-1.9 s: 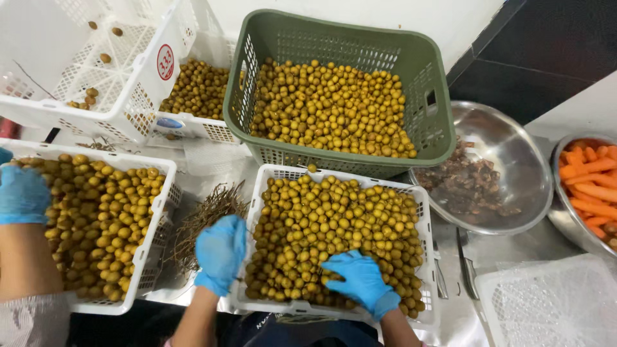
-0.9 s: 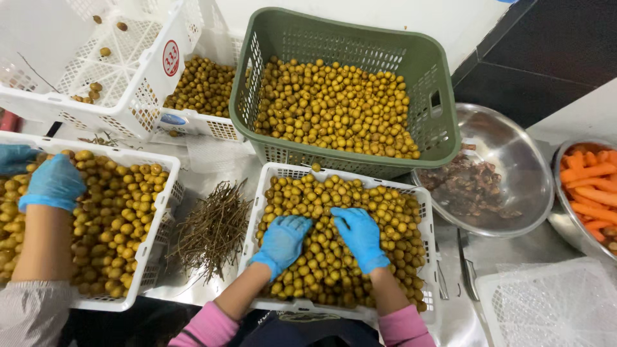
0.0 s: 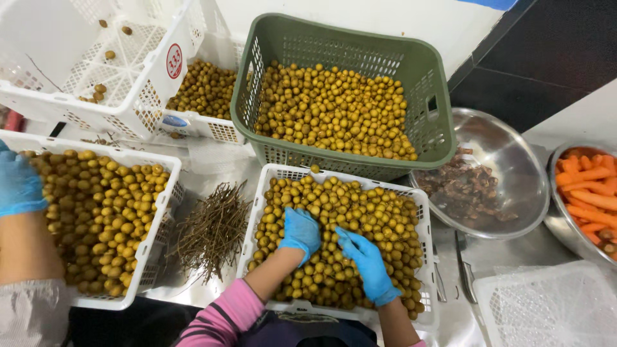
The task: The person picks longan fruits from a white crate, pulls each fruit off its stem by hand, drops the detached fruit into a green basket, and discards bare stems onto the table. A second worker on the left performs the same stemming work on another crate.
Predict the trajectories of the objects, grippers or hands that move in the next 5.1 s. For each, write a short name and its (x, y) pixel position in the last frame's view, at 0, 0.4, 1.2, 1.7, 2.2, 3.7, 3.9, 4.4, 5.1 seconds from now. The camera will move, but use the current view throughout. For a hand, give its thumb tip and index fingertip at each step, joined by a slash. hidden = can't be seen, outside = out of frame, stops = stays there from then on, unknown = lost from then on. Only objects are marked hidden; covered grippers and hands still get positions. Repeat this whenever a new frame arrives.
left hand: (313, 231)/(307, 220) (309, 227)/(307, 222) (318, 247)/(316, 241) (249, 227)/(246, 229) (315, 246)/(318, 226) (319, 268)/(315, 260) (320, 263)/(320, 268) (257, 228)/(255, 223) (273, 239)/(269, 222)
right hand: (344, 243)/(338, 231) (347, 242)/(342, 240) (329, 245)/(331, 221) (330, 226)/(337, 221) (318, 244)/(322, 238) (316, 274)/(323, 260) (316, 276)/(326, 261) (323, 237)/(318, 232) (335, 229)/(331, 227)

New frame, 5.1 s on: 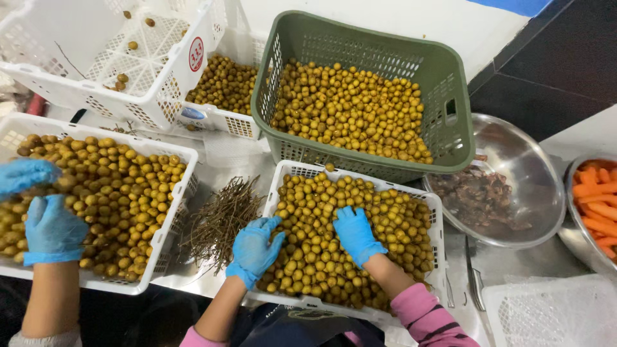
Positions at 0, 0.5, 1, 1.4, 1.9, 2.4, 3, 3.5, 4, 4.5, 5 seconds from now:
left hand: (283, 235)/(279, 219) (345, 251)/(351, 240) (321, 267)/(322, 262) (237, 226)/(225, 208) (322, 225)/(327, 212) (307, 239)/(311, 235) (345, 239)/(340, 230) (335, 247)/(338, 243) (295, 230)/(292, 230) (298, 247)/(302, 229) (322, 260)/(317, 246)
right hand: (343, 229)/(340, 227) (345, 234)/(341, 231) (319, 276)/(321, 271) (337, 218)/(349, 198) (302, 254)/(300, 244) (341, 187)/(351, 189) (339, 215)/(342, 216) (347, 233)/(342, 220) (339, 229)/(337, 210) (339, 220)/(342, 222) (330, 264)/(330, 247)

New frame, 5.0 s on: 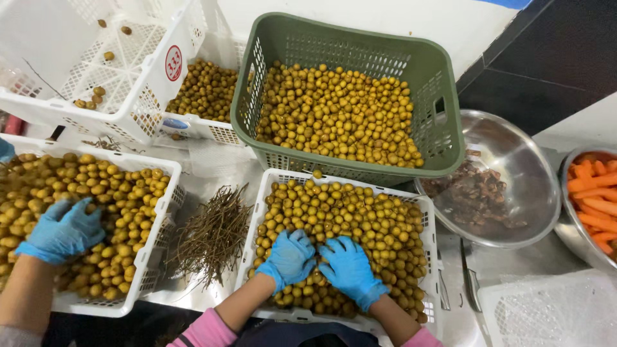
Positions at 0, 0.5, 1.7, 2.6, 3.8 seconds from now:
left hand: (316, 266)/(311, 252) (336, 223)/(338, 202) (321, 226)/(311, 215) (326, 254)/(320, 239) (329, 246)/(322, 236)
right hand: (324, 269)/(324, 252) (337, 205)/(333, 197) (320, 221)/(328, 212) (338, 236)/(347, 229) (326, 243)/(324, 231)

